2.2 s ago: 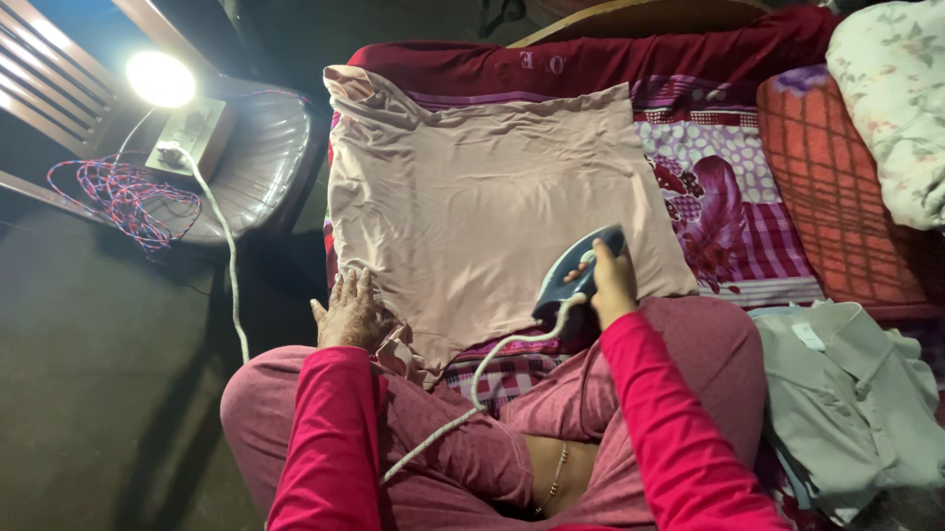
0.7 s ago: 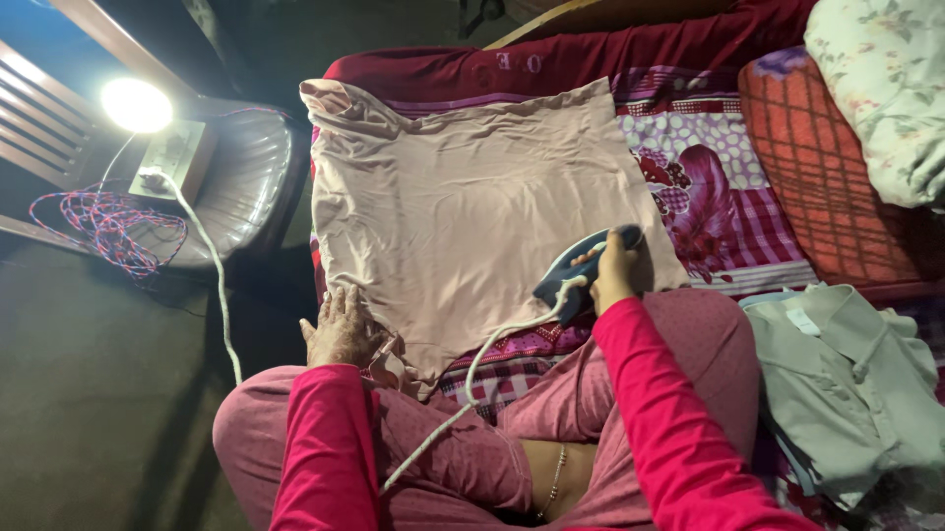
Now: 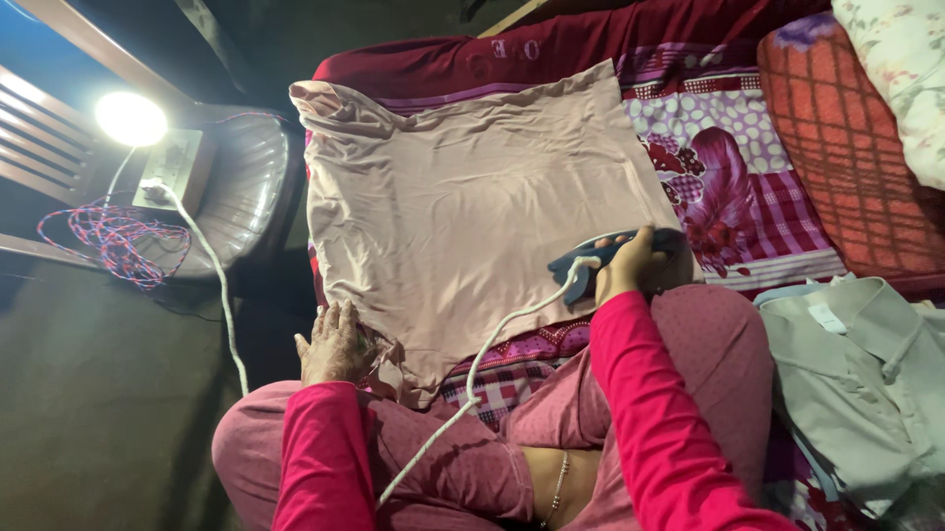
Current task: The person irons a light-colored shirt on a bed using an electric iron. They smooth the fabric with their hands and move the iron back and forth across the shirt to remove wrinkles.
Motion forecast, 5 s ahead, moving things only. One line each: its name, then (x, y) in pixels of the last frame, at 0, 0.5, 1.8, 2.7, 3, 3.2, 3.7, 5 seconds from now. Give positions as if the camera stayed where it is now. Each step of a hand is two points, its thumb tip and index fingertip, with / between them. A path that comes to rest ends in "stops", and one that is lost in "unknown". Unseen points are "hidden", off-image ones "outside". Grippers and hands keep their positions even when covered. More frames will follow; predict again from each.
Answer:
blue electric iron: (616, 258) (642, 254) (464, 290) (448, 223) (500, 276) (514, 299) (492, 233) (524, 290)
right hand: (652, 225)/(641, 233) (682, 212)/(668, 227) (444, 271)/(466, 275) (425, 195)/(450, 202) (482, 259)/(505, 263) (497, 279)/(521, 286) (476, 202)/(499, 216) (523, 263)/(533, 276)

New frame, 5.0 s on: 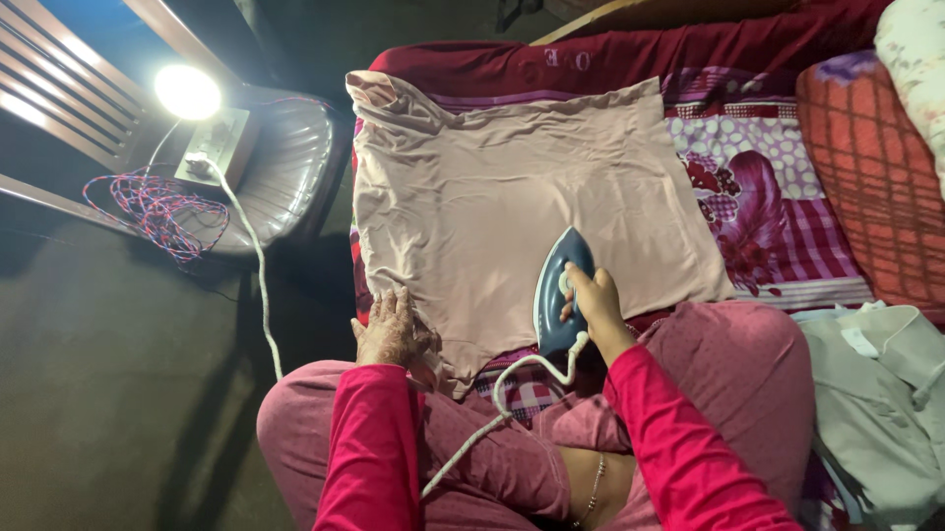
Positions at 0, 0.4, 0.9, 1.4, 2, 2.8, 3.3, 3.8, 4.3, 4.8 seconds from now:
blue electric iron: (563, 291) (566, 227) (571, 212) (585, 271) (597, 225) (605, 257) (569, 297) (553, 321) stops
left hand: (430, 341)/(402, 288) (435, 337)/(405, 285) (437, 340)/(405, 288) (431, 343)/(403, 289) (437, 339)/(406, 287) (437, 341)/(405, 288) (434, 337)/(407, 284) (427, 320)/(403, 276) (401, 285)/(368, 273) (387, 267)/(341, 260)
right hand: (569, 263)/(576, 277) (573, 191)/(580, 210) (576, 177)/(580, 197) (593, 248)/(594, 260) (610, 187)/(609, 211) (613, 220)/(613, 243) (565, 274)/(577, 287) (629, 242)/(639, 250) (683, 226)/(701, 220) (673, 200)/(689, 198)

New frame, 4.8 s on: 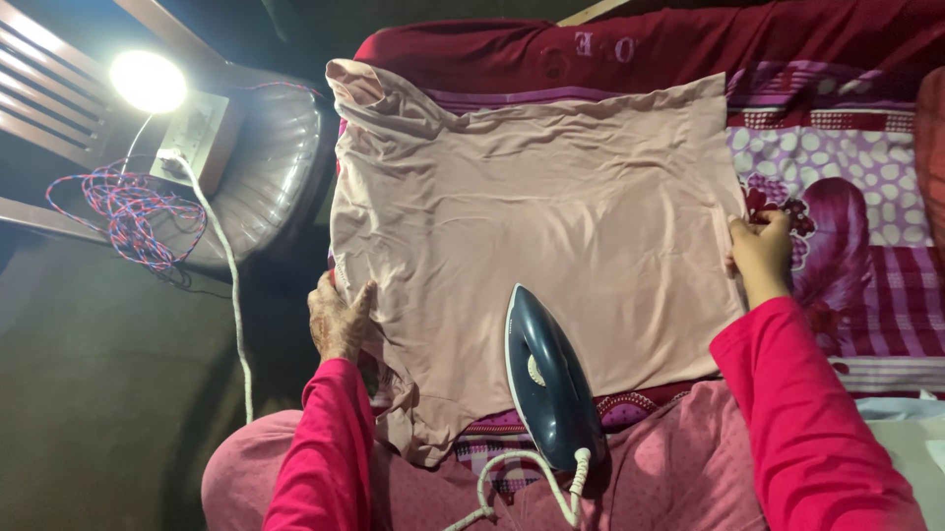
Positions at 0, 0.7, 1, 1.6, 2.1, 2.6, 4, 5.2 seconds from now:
blue electric iron: (548, 375) (548, 375) (548, 375) (548, 375) (545, 379) (647, 389) (628, 399) (459, 273)
pale pink shirt: (534, 249) (551, 261) (561, 275) (555, 284) (557, 304) (553, 311) (552, 303) (540, 290)
left hand: (373, 284)/(324, 272) (331, 291)/(326, 306) (346, 324)/(326, 325) (349, 339)/(325, 331) (343, 329)/(319, 314) (387, 318)/(377, 286) (386, 325)/(370, 298) (412, 268)/(363, 257)
right hand: (733, 219)/(754, 216) (782, 225)/(789, 221) (799, 254)/(797, 250) (789, 286)/(818, 279) (537, 388)/(554, 375) (654, 396)/(660, 387) (634, 404)/(641, 400) (454, 248)/(477, 267)

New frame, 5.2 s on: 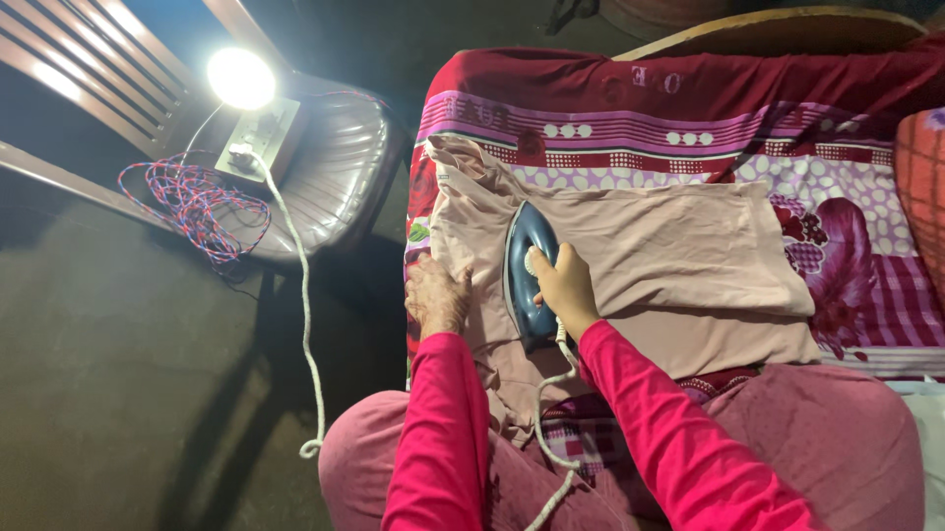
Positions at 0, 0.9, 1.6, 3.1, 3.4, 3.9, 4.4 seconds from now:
blue electric iron: (532, 273) (532, 275) (530, 275) (575, 313) (562, 289) (578, 212) (619, 283)
left hand: (472, 270)/(421, 258) (441, 251)/(427, 238) (401, 281)/(386, 263) (517, 294)/(491, 266) (511, 334)/(488, 282) (504, 330)/(481, 283) (506, 341)/(479, 289)
right hand: (530, 249)/(547, 269) (529, 253)/(545, 271) (529, 250)/(544, 270) (577, 292)/(591, 307) (562, 263)/(574, 280) (577, 178)/(594, 193) (623, 254)/(642, 268)

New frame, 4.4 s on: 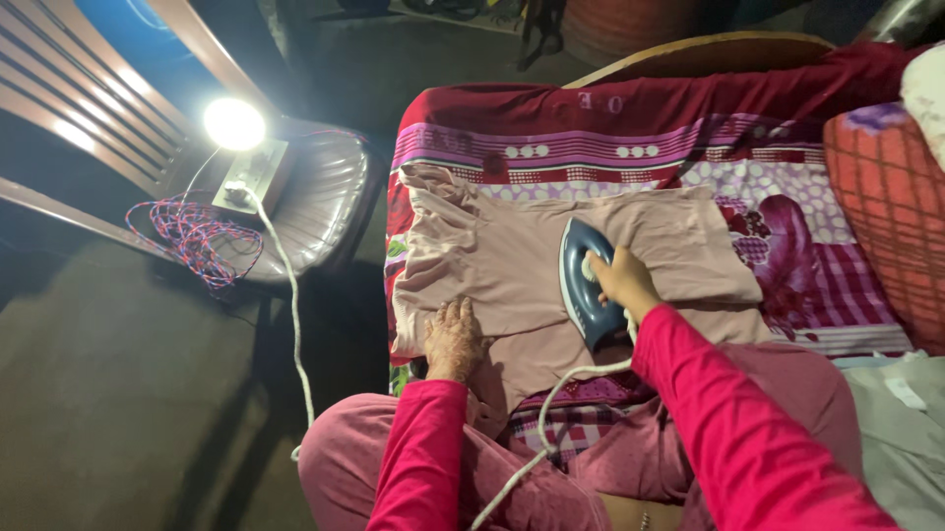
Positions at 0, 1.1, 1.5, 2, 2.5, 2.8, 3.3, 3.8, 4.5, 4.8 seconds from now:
blue electric iron: (591, 282) (585, 224) (623, 270) (635, 303) (638, 237) (641, 218) (659, 267) (658, 296) (665, 220) (670, 230)
right hand: (589, 253)/(609, 266) (580, 196)/(598, 209) (625, 242)/(644, 255) (642, 276)/(652, 297) (647, 207)/(654, 230) (647, 187)/(657, 205) (665, 241)/(677, 261) (674, 266)/(673, 286) (674, 191)/(684, 206) (676, 202)/(685, 226)

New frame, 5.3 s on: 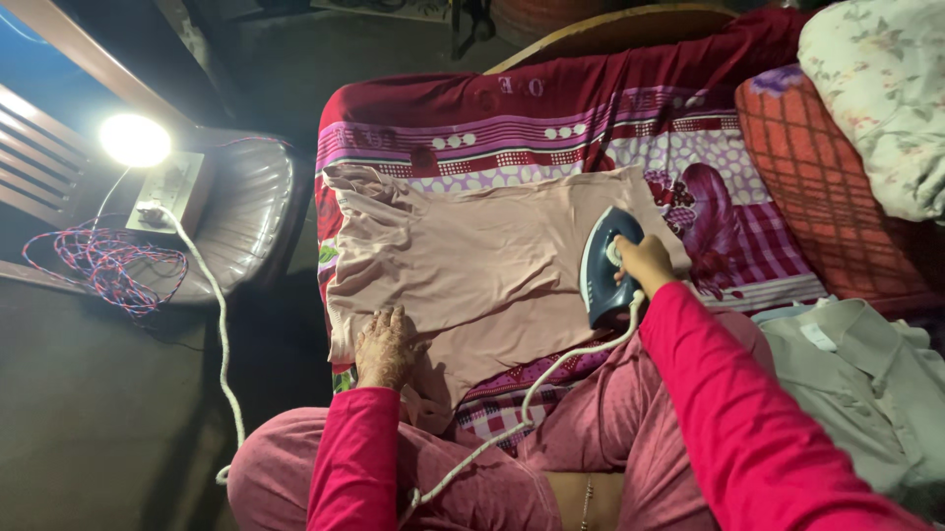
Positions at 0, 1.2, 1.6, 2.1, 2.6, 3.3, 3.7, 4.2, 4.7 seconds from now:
blue electric iron: (610, 265) (607, 204) (605, 236) (588, 282) (577, 251) (570, 209) (575, 257) (526, 292) (461, 257)
left hand: (428, 343)/(399, 305) (433, 337)/(406, 297) (432, 342)/(403, 302) (427, 345)/(398, 307) (430, 343)/(405, 305) (437, 341)/(407, 303) (436, 348)/(407, 311) (432, 357)/(406, 324) (443, 351)/(414, 320)
right hand: (617, 237)/(623, 260) (610, 175)/(619, 194) (606, 210)/(615, 231) (592, 258)/(602, 273) (579, 226)/(591, 245) (572, 182)/(580, 200) (575, 233)/(589, 248) (520, 272)/(535, 277) (447, 236)/(471, 245)

